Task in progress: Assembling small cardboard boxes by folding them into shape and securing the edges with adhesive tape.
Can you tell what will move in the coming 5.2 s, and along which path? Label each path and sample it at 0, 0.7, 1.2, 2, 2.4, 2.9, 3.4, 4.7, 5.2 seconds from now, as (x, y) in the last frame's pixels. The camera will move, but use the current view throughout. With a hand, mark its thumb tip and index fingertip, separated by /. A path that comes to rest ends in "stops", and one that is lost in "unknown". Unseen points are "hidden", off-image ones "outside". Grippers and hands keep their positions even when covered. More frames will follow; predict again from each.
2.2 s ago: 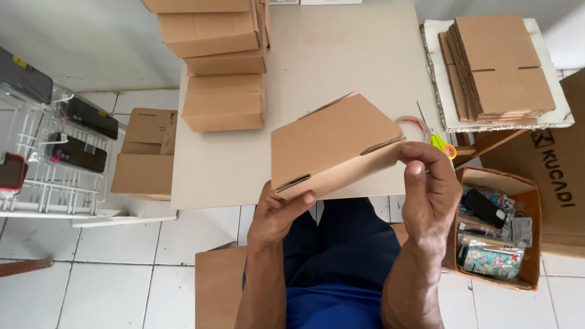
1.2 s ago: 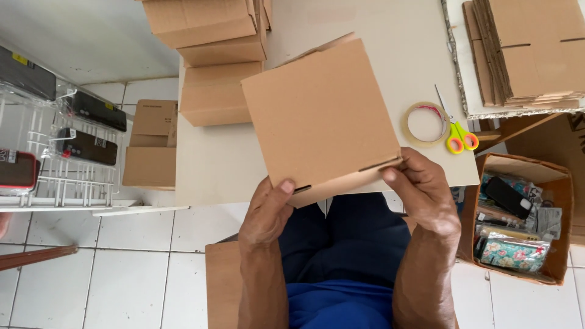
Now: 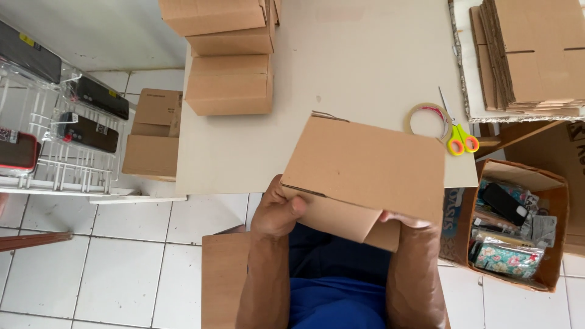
small brown cardboard box: (364, 178) (349, 157) (328, 141) (301, 197) (308, 189) (306, 195) (308, 195) (336, 172) (332, 197)
left hand: (301, 197)/(322, 183) (306, 155)/(311, 142) (254, 186)/(284, 124) (258, 160)/(263, 176) (271, 158)/(297, 157) (271, 155)/(293, 151) (271, 159)/(285, 154) (286, 188)/(287, 172) (282, 200)/(302, 173)
right hand: (380, 200)/(381, 175) (376, 181)/(377, 159) (334, 200)/(322, 193) (331, 288)/(334, 151) (315, 219)/(344, 132) (330, 216)/(332, 141) (324, 220)/(320, 167) (374, 186)/(357, 185) (385, 221)/(370, 193)

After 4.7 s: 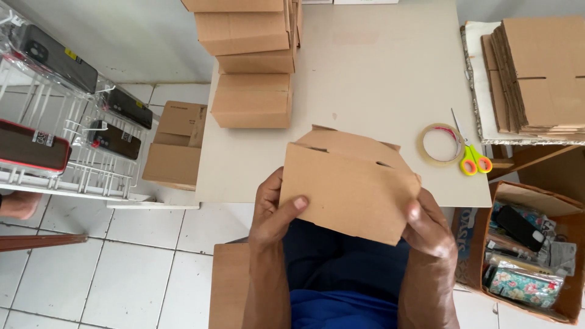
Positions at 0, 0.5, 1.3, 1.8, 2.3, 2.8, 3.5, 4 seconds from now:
small brown cardboard box: (350, 185) (345, 208) (355, 214) (352, 209) (367, 212) (378, 203) (377, 180) (352, 193)
left hand: (302, 197)/(303, 182) (299, 209)/(318, 183) (311, 207)/(326, 186) (307, 215)/(322, 197) (322, 211)/(334, 193) (344, 188)/(347, 174) (358, 207)/(334, 158) (314, 197)/(305, 152)
right hand: (386, 200)/(370, 197) (396, 235)/(381, 207) (405, 213)/(389, 188) (392, 218)/(375, 197) (407, 226)/(392, 208) (409, 214)/(401, 192) (359, 199)/(351, 205) (428, 226)/(420, 151)

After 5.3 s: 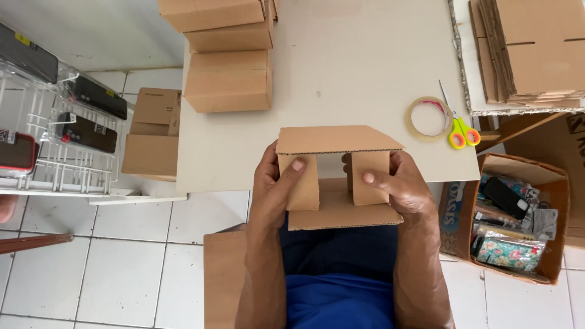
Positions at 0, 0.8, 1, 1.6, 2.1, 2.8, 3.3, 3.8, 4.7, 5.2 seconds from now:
small brown cardboard box: (338, 178) (342, 172) (349, 165) (339, 176) (337, 190) (332, 151) (298, 159) (333, 166) (343, 176) (335, 124)
left hand: (300, 160)/(292, 135) (307, 156)/(296, 137) (307, 164)/(295, 130) (305, 190)/(288, 136) (289, 172)/(283, 132) (317, 180)/(286, 127) (299, 155)/(267, 132) (329, 238)/(292, 133) (347, 193)/(325, 143) (331, 85)/(318, 76)
right hand: (358, 175)/(353, 149) (363, 162)/(363, 143) (377, 157)/(385, 125) (362, 178)/(374, 138) (362, 190)/(351, 144) (357, 164)/(361, 130) (400, 233)/(337, 146) (345, 203)/(348, 154) (374, 194)/(387, 112) (347, 87)/(356, 83)

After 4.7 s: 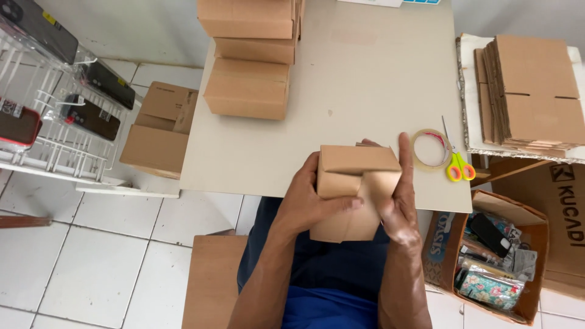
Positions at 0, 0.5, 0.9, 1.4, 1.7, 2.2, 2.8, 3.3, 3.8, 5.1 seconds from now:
small brown cardboard box: (354, 190) (346, 141) (341, 139) (339, 138) (339, 138) (348, 122) (350, 112) (348, 108) (351, 110) (357, 115)
left hand: (356, 207)/(338, 157) (349, 104)/(336, 95) (335, 98)/(330, 98) (336, 102)/(330, 100) (331, 99)/(333, 91) (342, 97)/(323, 87) (336, 95)/(316, 96) (338, 95)/(330, 72) (336, 93)/(331, 82) (363, 99)/(352, 87)
right hand: (385, 210)/(400, 136) (363, 108)/(369, 107) (353, 107)/(366, 100) (342, 138)/(361, 114) (319, 170)/(346, 134) (352, 156)/(367, 136) (376, 117)/(382, 92) (381, 114)/(374, 86) (378, 92)/(382, 84) (389, 94)/(375, 86)

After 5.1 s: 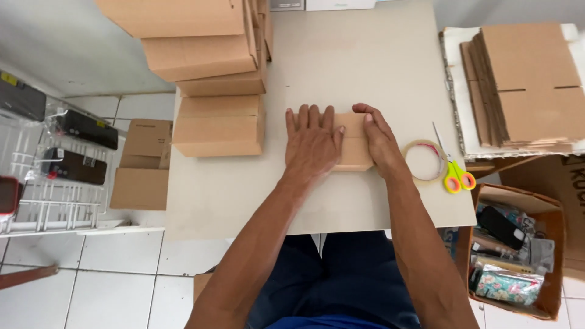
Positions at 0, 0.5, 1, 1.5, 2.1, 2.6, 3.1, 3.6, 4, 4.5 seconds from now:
left hand: (342, 126)/(330, 110) (345, 126)/(332, 108) (352, 168)/(345, 142) (349, 168)/(342, 141) (344, 167)/(327, 139) (341, 167)/(326, 139) (342, 166)/(326, 139) (341, 166)/(327, 139) (341, 166)/(328, 139) (335, 168)/(326, 141)
right hand: (368, 118)/(353, 107) (358, 127)/(361, 109) (367, 128)/(369, 110) (355, 138)/(365, 112) (364, 132)/(369, 110) (361, 132)/(369, 121) (371, 139)/(371, 131) (355, 143)/(359, 139) (354, 151)/(360, 135) (353, 150)/(362, 138)

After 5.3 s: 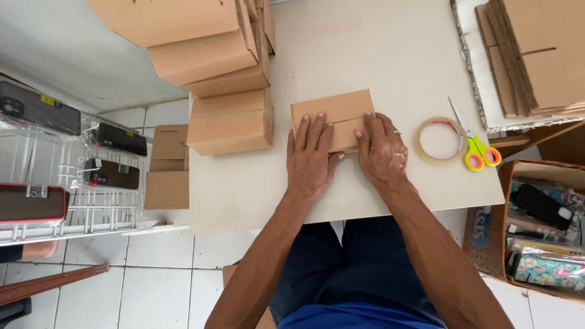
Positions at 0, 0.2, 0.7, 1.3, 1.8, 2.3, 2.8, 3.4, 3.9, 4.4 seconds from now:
left hand: (341, 153)/(331, 127) (343, 155)/(331, 127) (325, 148)/(300, 119) (316, 150)/(288, 122) (321, 147)/(301, 120) (319, 145)/(312, 121) (319, 144)/(312, 123) (340, 151)/(332, 128) (347, 150)/(332, 129) (345, 151)/(332, 130)
right hand: (357, 131)/(366, 116) (356, 135)/(367, 113) (358, 138)/(378, 107) (381, 136)/(387, 109) (369, 137)/(384, 104) (368, 135)/(372, 114) (369, 121)/(369, 115) (365, 124)/(365, 94) (365, 122)/(370, 94) (364, 143)/(381, 125)

